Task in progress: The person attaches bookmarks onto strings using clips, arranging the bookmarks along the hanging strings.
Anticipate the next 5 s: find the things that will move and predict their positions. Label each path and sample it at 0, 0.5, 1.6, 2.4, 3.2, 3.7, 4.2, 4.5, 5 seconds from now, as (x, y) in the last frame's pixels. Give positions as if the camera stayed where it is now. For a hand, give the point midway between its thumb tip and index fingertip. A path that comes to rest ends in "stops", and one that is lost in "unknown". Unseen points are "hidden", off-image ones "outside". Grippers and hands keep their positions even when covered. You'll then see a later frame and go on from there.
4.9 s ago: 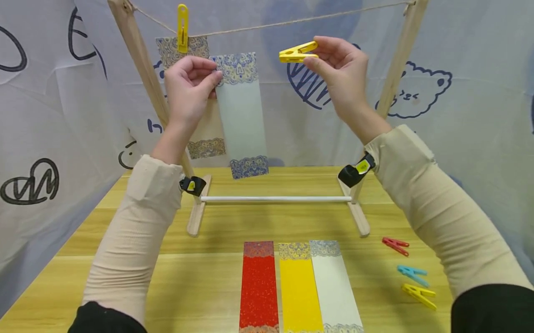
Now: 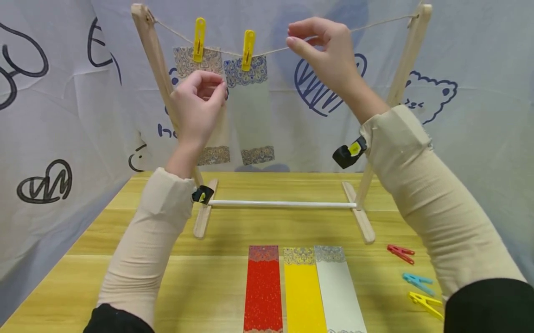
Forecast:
left hand: (224, 85) (232, 102) (263, 158) (269, 194) (275, 237) (270, 259) (267, 266) (267, 268) (267, 270)
right hand: (286, 43) (313, 61) (355, 145) (366, 200) (379, 227) (386, 234) (392, 241) (397, 247) (397, 251)

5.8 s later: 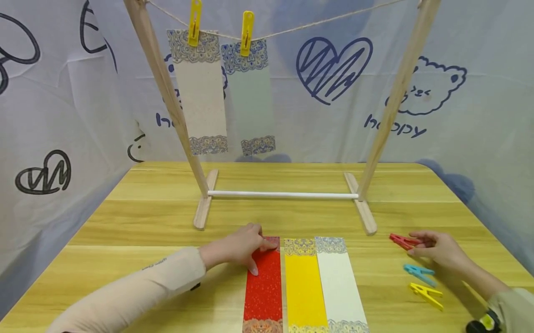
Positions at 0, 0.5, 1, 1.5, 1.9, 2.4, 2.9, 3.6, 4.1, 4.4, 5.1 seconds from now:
red bookmark: (264, 285) (263, 285) (263, 285) (264, 277) (265, 274) (262, 253) (267, 237) (280, 212) (292, 190) (294, 174) (297, 140)
red clip: (404, 241) (405, 241) (406, 240) (409, 233) (408, 226) (409, 213) (410, 194) (420, 157) (418, 135) (418, 116) (404, 59)
left hand: (267, 256) (268, 252) (268, 244) (264, 227) (265, 223) (261, 202) (263, 186) (270, 168) (277, 149) (280, 135) (281, 102)
right hand: (399, 240) (401, 239) (403, 237) (404, 230) (407, 220) (407, 211) (410, 196) (418, 159) (416, 138) (416, 121) (407, 65)

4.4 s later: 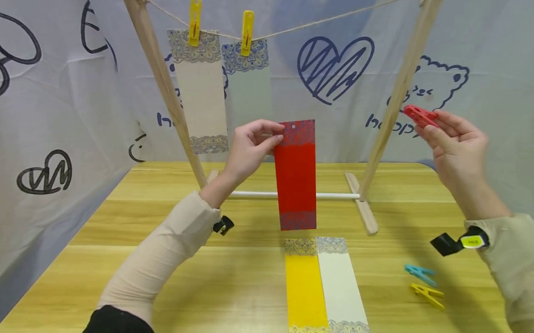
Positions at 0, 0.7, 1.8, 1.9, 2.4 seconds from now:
red bookmark: (295, 175) (297, 140) (296, 103) (296, 102) hidden
red clip: (421, 117) (407, 58) (340, 9) (334, 9) hidden
left hand: (281, 136) (282, 102) (281, 69) (280, 67) unknown
right hand: (418, 121) (409, 64) outside outside unknown

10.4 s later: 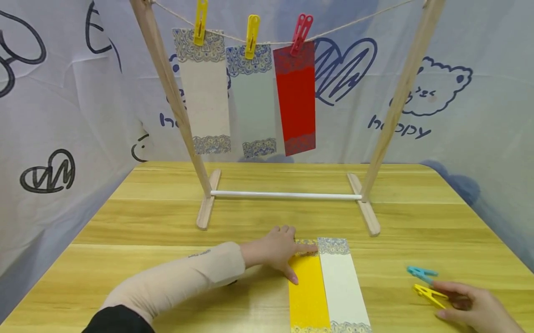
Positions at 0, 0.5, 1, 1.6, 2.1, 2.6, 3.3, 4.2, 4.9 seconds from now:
yellow bookmark: (307, 288) (307, 288) (307, 287) (306, 288) (304, 284) (306, 281) (307, 263) (326, 221) (339, 194)
yellow clip: (431, 294) (431, 294) (431, 293) (430, 288) (436, 275) (439, 266) (431, 254) (426, 221) (437, 176)
left hand: (305, 261) (305, 260) (305, 257) (305, 255) (307, 242) (306, 237) (307, 211) (316, 179) (324, 155)
right hand: (423, 291) (424, 291) (423, 289) (426, 283) (430, 271) (433, 263) (426, 252) (427, 225) (434, 180)

